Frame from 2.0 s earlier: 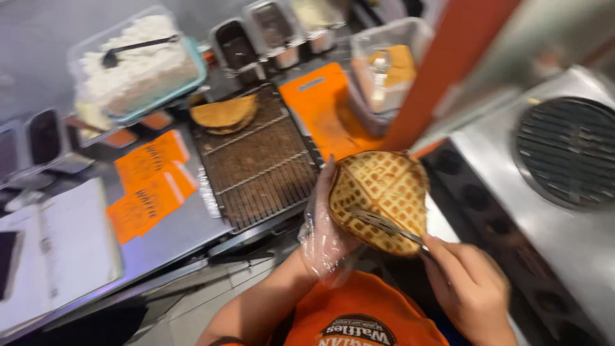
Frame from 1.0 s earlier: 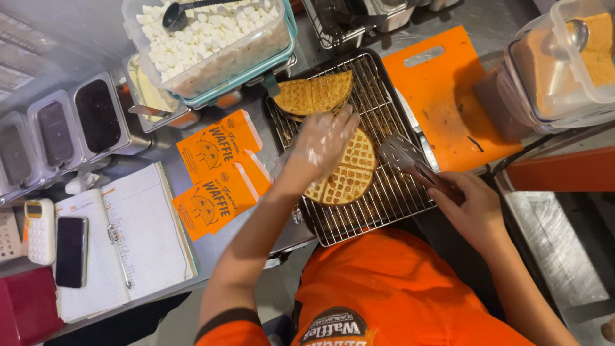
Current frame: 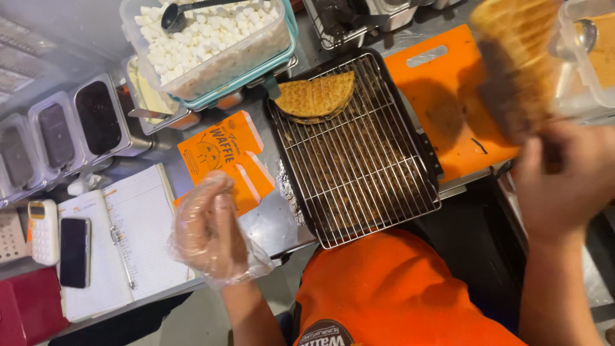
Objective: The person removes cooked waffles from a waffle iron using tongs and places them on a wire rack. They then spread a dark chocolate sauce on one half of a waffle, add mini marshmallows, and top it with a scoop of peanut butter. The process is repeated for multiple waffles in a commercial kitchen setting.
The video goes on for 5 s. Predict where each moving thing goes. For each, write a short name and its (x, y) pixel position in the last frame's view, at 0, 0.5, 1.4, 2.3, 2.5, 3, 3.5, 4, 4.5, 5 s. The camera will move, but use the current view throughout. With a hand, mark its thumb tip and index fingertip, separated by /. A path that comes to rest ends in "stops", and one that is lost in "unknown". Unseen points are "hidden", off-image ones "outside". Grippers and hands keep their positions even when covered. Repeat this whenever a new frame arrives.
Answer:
round golden waffle: (517, 53) (504, 57) (331, 190) (414, 102) (346, 206) (357, 181) (362, 179) (354, 197) (338, 211) (338, 183)
metal tongs: (533, 130) (521, 118) (363, 169) (442, 135) (388, 191) (397, 166) (403, 166) (391, 180) (374, 190) (380, 168)
left hand: (224, 189)/(215, 180) (161, 211)/(156, 196) (295, 171)/(286, 150) (255, 172)/(250, 153) (254, 177)/(253, 156) (260, 176)/(262, 160) (274, 175)/(268, 158) (274, 177)/(268, 160) (286, 180)/(273, 155) (304, 180)/(285, 150)
right hand: (524, 141)/(536, 138) (506, 129)/(512, 121) (387, 189)/(391, 182) (445, 148)/(452, 148) (400, 197)/(406, 189) (415, 178)/(421, 171) (421, 174)/(428, 167) (416, 194)/(417, 184) (403, 197)/(405, 186) (409, 189)/(412, 176)

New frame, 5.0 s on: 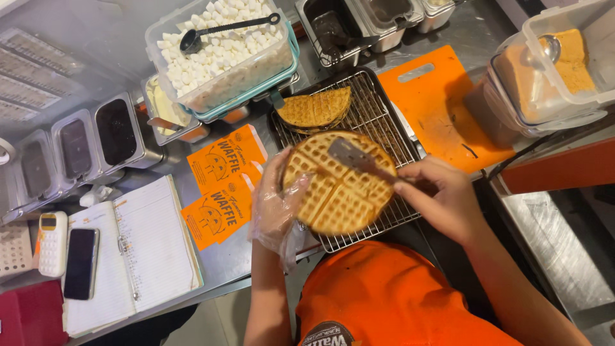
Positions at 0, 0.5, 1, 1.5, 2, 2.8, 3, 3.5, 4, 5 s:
round golden waffle: (338, 183) (358, 196) (349, 188) (345, 197) (351, 197) (472, 77) (358, 174) (348, 187) (345, 184) (344, 190)
metal tongs: (377, 169) (395, 197) (371, 187) (367, 192) (376, 193) (469, 111) (387, 171) (394, 233) (430, 182) (432, 149)
left hand: (307, 179)/(289, 152) (345, 207)/(342, 186) (265, 172)/(268, 159) (268, 175)/(271, 167) (263, 178)/(267, 171) (267, 174)/(267, 168) (327, 188)/(305, 160) (349, 164)/(336, 138) (359, 175)/(344, 146) (360, 188)/(371, 157)
right hand: (404, 188)/(406, 176) (393, 211)/(388, 194) (395, 199)/(400, 191) (398, 196)/(399, 187) (406, 202)/(407, 190) (481, 133)/(490, 129) (405, 187)/(410, 183) (420, 239)/(414, 223) (451, 193)/(449, 180) (449, 163)/(450, 154)

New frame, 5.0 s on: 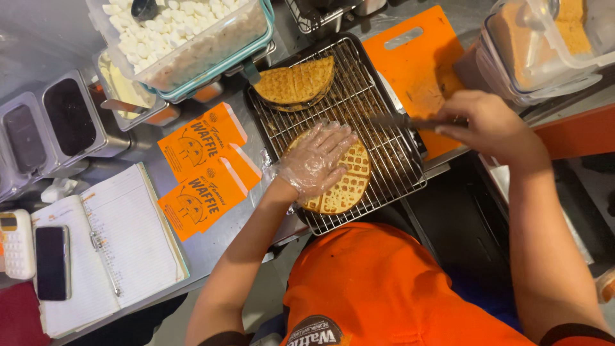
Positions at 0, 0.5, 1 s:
metal tongs: (418, 122) (424, 186) (400, 163)
left hand: (344, 169)/(354, 134) (346, 167)/(350, 126) (334, 150)/(332, 138)
right hand: (436, 137)/(437, 127) (445, 199)/(445, 186) (418, 182)/(418, 161)

